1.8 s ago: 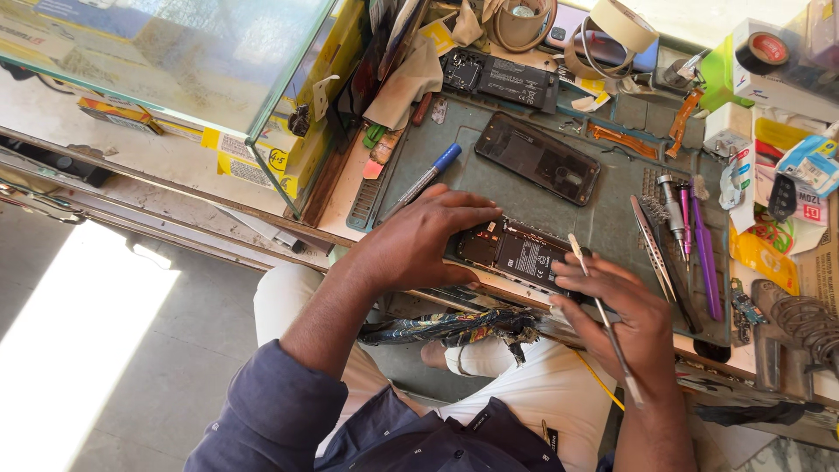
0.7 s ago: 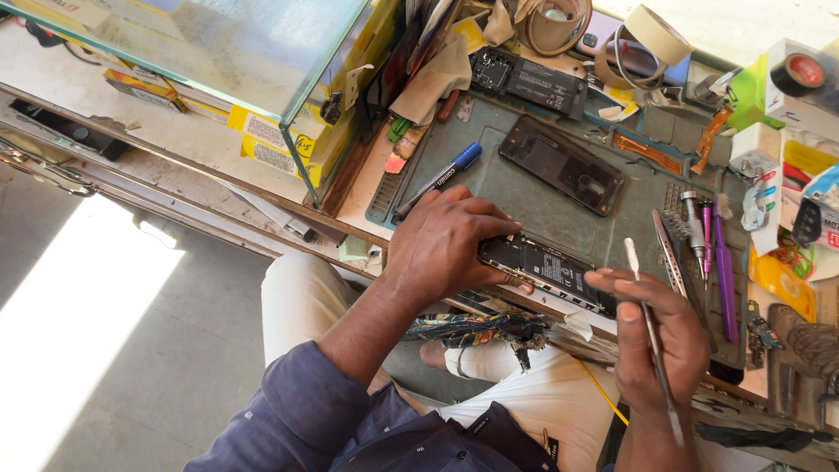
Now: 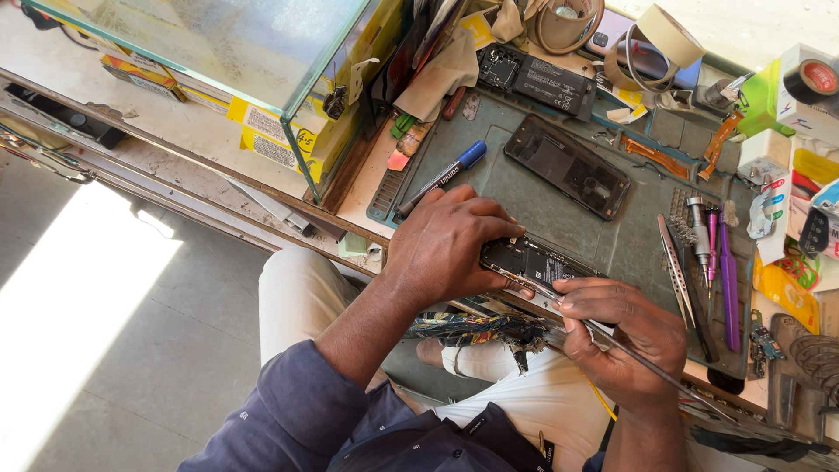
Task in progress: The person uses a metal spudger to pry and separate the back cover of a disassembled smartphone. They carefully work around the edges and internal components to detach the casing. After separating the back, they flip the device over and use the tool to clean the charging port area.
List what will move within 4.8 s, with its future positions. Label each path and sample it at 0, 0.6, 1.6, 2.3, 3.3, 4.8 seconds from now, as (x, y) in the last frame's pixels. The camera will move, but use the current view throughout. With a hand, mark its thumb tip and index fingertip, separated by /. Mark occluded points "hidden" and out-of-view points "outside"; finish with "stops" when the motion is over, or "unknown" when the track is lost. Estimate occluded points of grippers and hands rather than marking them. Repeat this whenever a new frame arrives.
double-ended metal spudger: (638, 358) (622, 350) (620, 348) (602, 347) stops
right hand: (566, 319)/(569, 307) (559, 319)/(561, 305) (550, 318)/(550, 304) (539, 317)/(540, 299) (536, 315)/(537, 301) (536, 319)/(536, 306)

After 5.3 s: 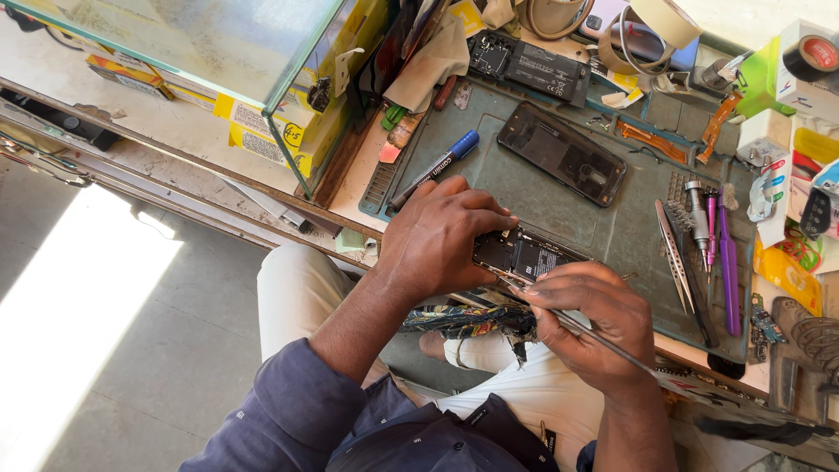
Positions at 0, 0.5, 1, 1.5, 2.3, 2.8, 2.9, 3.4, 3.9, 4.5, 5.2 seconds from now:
double-ended metal spudger: (596, 338) (599, 336) (597, 336) (631, 319) (642, 317) (642, 316) (648, 319) (644, 318) (643, 323) (579, 326) (585, 320)
right hand: (534, 308)/(533, 295) (535, 308)/(536, 298) (532, 308)/(533, 296) (566, 295)/(564, 282) (558, 306)/(556, 292) (558, 305)/(558, 293) (559, 305)/(558, 294) (558, 304)/(557, 294) (559, 307)/(558, 296) (536, 294)/(538, 277) (555, 277)/(562, 272)

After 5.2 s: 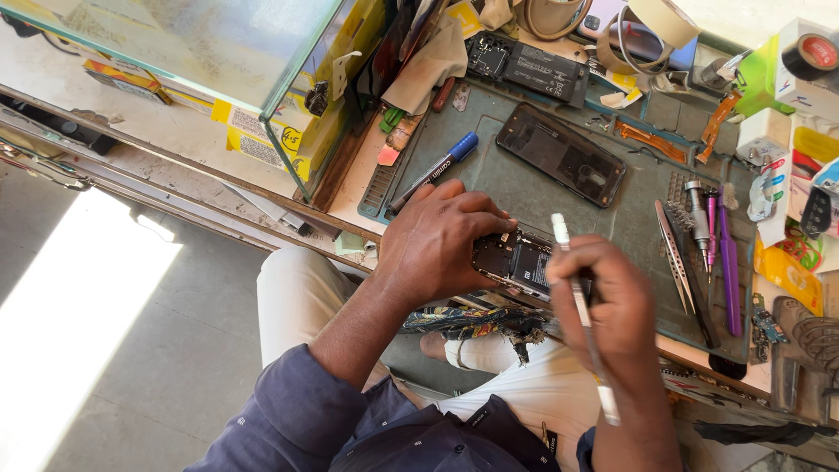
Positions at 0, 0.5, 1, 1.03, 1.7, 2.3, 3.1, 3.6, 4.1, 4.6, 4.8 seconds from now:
double-ended metal spudger: (585, 319) (652, 347) (640, 304) (665, 319) (639, 306) (623, 284) (612, 279) (607, 281) stops
left hand: (500, 285)/(509, 228) (502, 288)/(509, 227) (503, 311)/(510, 226) (502, 314)/(509, 226) (493, 303)/(511, 224) (509, 309)/(508, 221) (504, 305)/(503, 218) (502, 306)/(504, 213) stops
right hand: (555, 277)/(561, 271) (595, 320)/(620, 312) (605, 288)/(593, 270) (603, 288)/(590, 269) (575, 272)/(567, 261) (544, 267)/(544, 257) (533, 267)/(535, 258) stops

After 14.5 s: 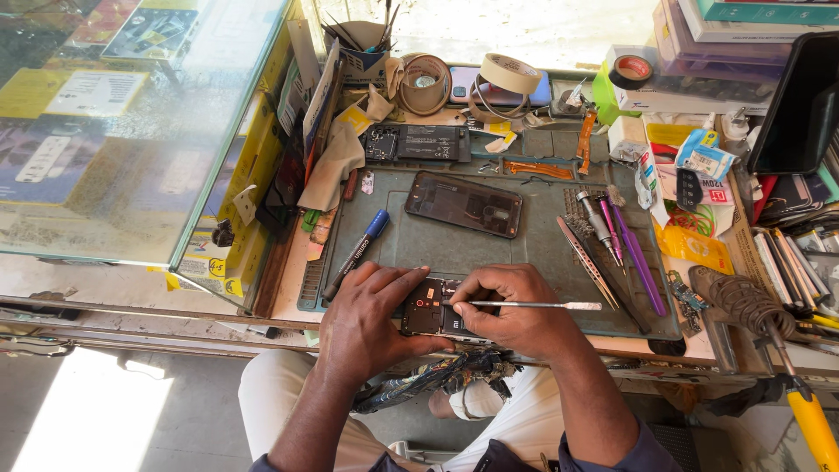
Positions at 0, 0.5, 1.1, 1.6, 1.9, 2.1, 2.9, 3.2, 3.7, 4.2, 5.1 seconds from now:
opened black smartphone with exposed battery: (459, 312) (458, 311) (457, 309) (458, 310) (459, 309) (462, 308) (524, 291) (524, 291) (524, 291) (524, 291) (475, 279)
double-ended metal spudger: (519, 304) (524, 307) (524, 303) (523, 305) (537, 308) (573, 315) hidden hidden hidden (667, 341) (513, 252)
left hand: (446, 353)/(420, 268) (444, 354)/(421, 267) (444, 354)/(419, 266) (445, 355)/(420, 267) (445, 351)/(420, 264) (446, 348)/(421, 266) outside/(274, 331) outside/(324, 343) outside/(355, 350) (453, 369)/(435, 276) (456, 324)/(426, 240)
right hand: (460, 311)/(460, 303) (460, 312)/(462, 304) (464, 310)/(459, 300) (462, 309)/(457, 301) (477, 293)/(474, 286) (514, 268)/(502, 257) unknown

